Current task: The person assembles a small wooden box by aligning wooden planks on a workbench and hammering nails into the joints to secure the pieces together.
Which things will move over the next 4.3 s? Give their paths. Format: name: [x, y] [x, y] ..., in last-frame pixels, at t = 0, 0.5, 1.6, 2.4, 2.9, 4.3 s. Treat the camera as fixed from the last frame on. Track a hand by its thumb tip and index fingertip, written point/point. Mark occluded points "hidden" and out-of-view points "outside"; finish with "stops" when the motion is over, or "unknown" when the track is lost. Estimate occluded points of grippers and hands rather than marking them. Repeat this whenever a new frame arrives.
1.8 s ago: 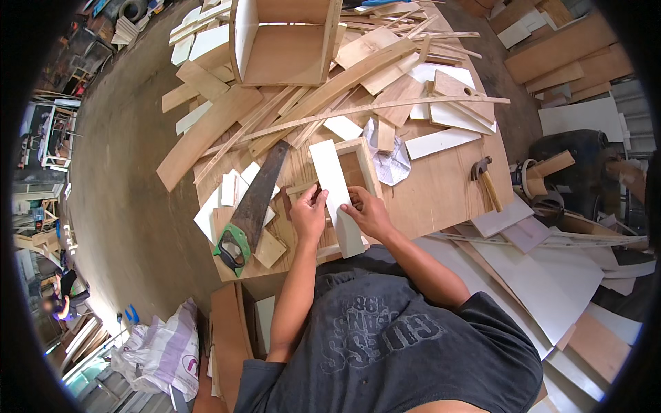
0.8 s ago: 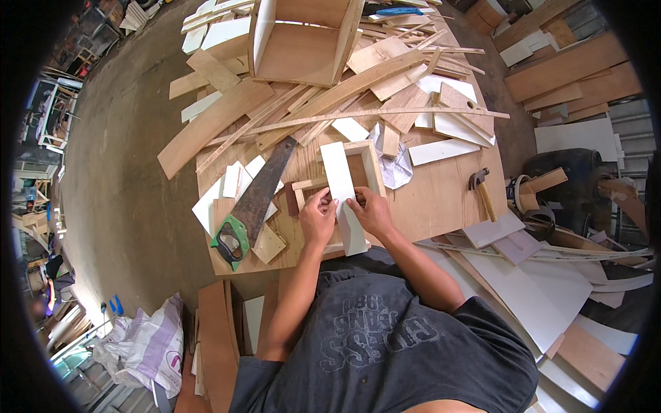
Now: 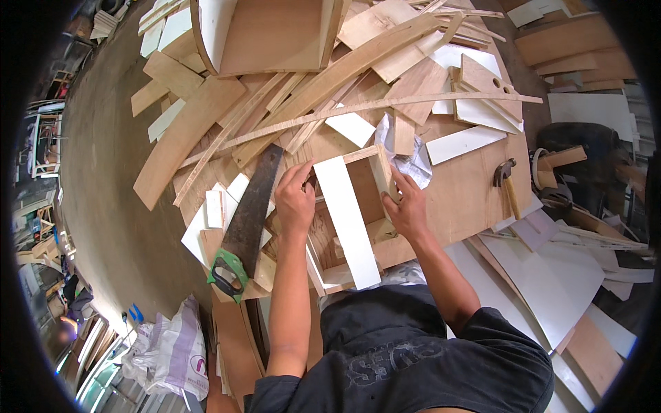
left hand: [307, 185]/[311, 159] [306, 183]/[313, 161] [297, 204]/[287, 188] [322, 253]/[306, 244] [361, 286]/[348, 270] [356, 280]/[346, 271]
right hand: [385, 194]/[391, 162] [357, 195]/[366, 168] [377, 198]/[380, 178] [384, 202]/[394, 166] [383, 270]/[378, 245] [380, 273]/[376, 247]

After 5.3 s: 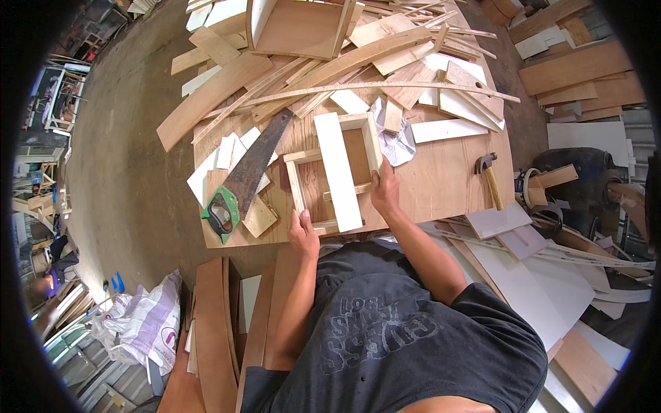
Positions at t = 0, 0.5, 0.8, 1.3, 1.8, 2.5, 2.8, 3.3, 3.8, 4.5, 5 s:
left hand: [306, 210]/[296, 207] [300, 213]/[284, 203] [308, 192]/[297, 174] [306, 130]/[303, 124] [311, 133]/[308, 126] [311, 133]/[306, 125] [318, 205]/[304, 186] [316, 239]/[315, 226] [317, 239]/[314, 230] [313, 239]/[309, 230] [327, 233]/[316, 214]
right hand: [374, 171]/[381, 151] [377, 171]/[388, 152] [372, 170]/[383, 149] [346, 134]/[353, 122] [333, 135]/[340, 120] [333, 136]/[340, 122] [366, 183]/[371, 179] [354, 226]/[363, 213] [356, 225]/[359, 217] [360, 223]/[357, 216] [361, 231]/[362, 221]

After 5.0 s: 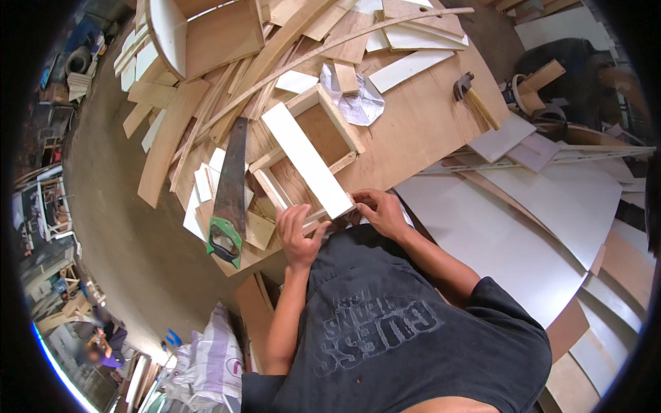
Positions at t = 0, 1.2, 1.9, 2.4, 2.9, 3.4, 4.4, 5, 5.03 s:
left hand: [324, 221]/[306, 207] [266, 178]/[250, 170] [271, 174]/[253, 165] [272, 173]/[254, 165] [318, 207]/[289, 187] [323, 227]/[320, 217] [279, 161]/[264, 144] [271, 128]/[265, 123] [271, 128]/[264, 124]
right hand: [359, 205]/[356, 195] [300, 149]/[304, 132] [306, 148]/[307, 130] [305, 147]/[305, 131] [347, 151]/[347, 143] [359, 197]/[356, 191] [316, 145]/[317, 124] [292, 124]/[294, 109] [291, 125]/[294, 109]

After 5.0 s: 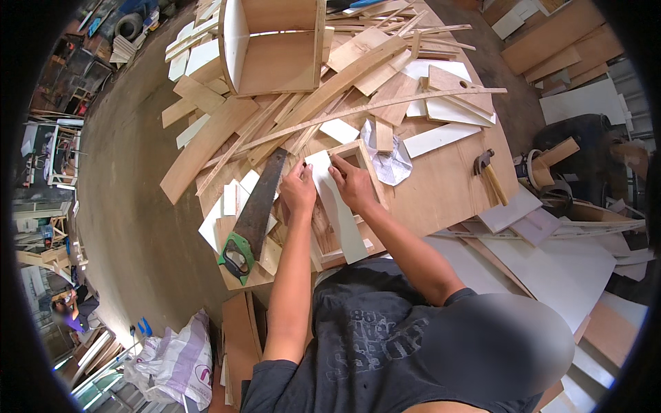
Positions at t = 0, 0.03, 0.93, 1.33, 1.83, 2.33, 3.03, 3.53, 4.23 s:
left hand: [309, 166]/[302, 160] [309, 166]/[302, 160] [309, 165]/[302, 158] [311, 166]/[299, 158] [313, 165]/[310, 170] [303, 176]/[297, 168] [309, 222]/[288, 205] [308, 219]/[293, 206] [323, 237]/[316, 220]
right hand: [329, 169]/[334, 155] [328, 168]/[333, 154] [324, 170]/[330, 154] [344, 157]/[348, 135] [369, 170]/[358, 139] [362, 172]/[361, 148] [356, 184]/[361, 159] [375, 195]/[380, 162] [356, 209]/[357, 187]

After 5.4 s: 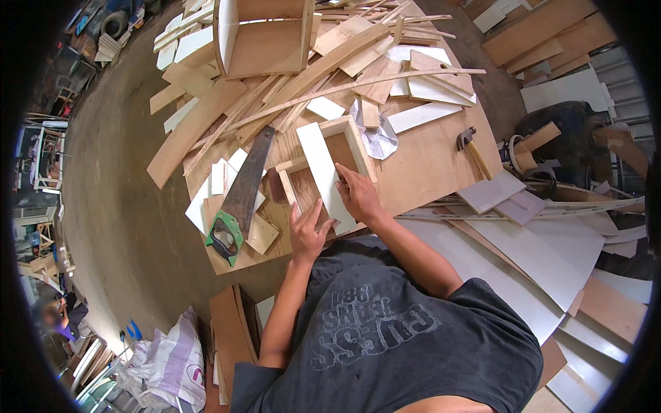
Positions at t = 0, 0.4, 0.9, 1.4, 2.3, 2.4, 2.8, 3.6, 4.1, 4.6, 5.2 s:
left hand: [332, 220]/[320, 200] [312, 204]/[298, 186] [290, 143]/[296, 117] [293, 144]/[306, 123] [286, 139]/[289, 117] [283, 151]/[280, 132] [335, 240]/[322, 224] [333, 238]/[325, 232] [336, 238]/[326, 234] [338, 241]/[326, 230] [333, 237]/[329, 230]
right hand: [338, 184]/[339, 165] [352, 179]/[359, 156] [355, 164]/[365, 142] [358, 163]/[364, 144] [362, 157]/[371, 140] [370, 157]/[381, 142] [354, 230]/[356, 205] [358, 224]/[354, 215] [358, 223]/[354, 215] [358, 221]/[354, 207] [347, 212]/[345, 201]

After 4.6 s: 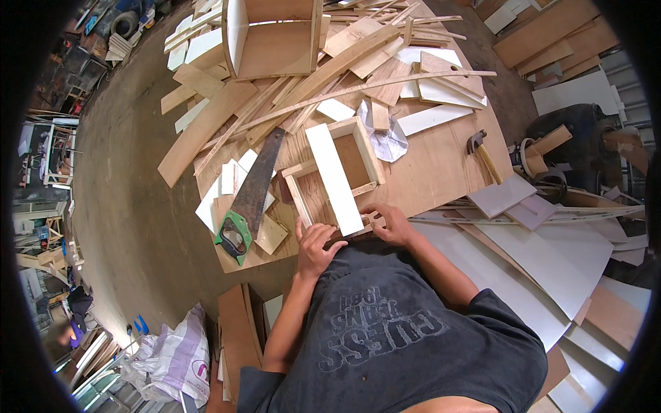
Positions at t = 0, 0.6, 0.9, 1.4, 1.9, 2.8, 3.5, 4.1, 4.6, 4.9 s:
white rectangular plank: [335, 180] [334, 179] [333, 179] [333, 179] [334, 180] [334, 180] [340, 165] [340, 165] [338, 173] [334, 179]
left hand: [345, 242]/[334, 231] [341, 239]/[336, 231] [336, 240]/[337, 231] [334, 241]/[337, 231] [333, 241]/[337, 231] [333, 241]/[337, 229] [373, 154]/[378, 143] [390, 157]/[391, 148] [311, 159]/[305, 146] [304, 139]/[297, 133]
right hand: [365, 223]/[362, 209] [355, 214]/[353, 203] [356, 213]/[353, 201] [356, 213]/[354, 202] [355, 213]/[355, 202] [355, 213]/[356, 202] [395, 150]/[395, 143] [386, 147]/[390, 146] [356, 143]/[358, 147] [336, 133]/[341, 132]

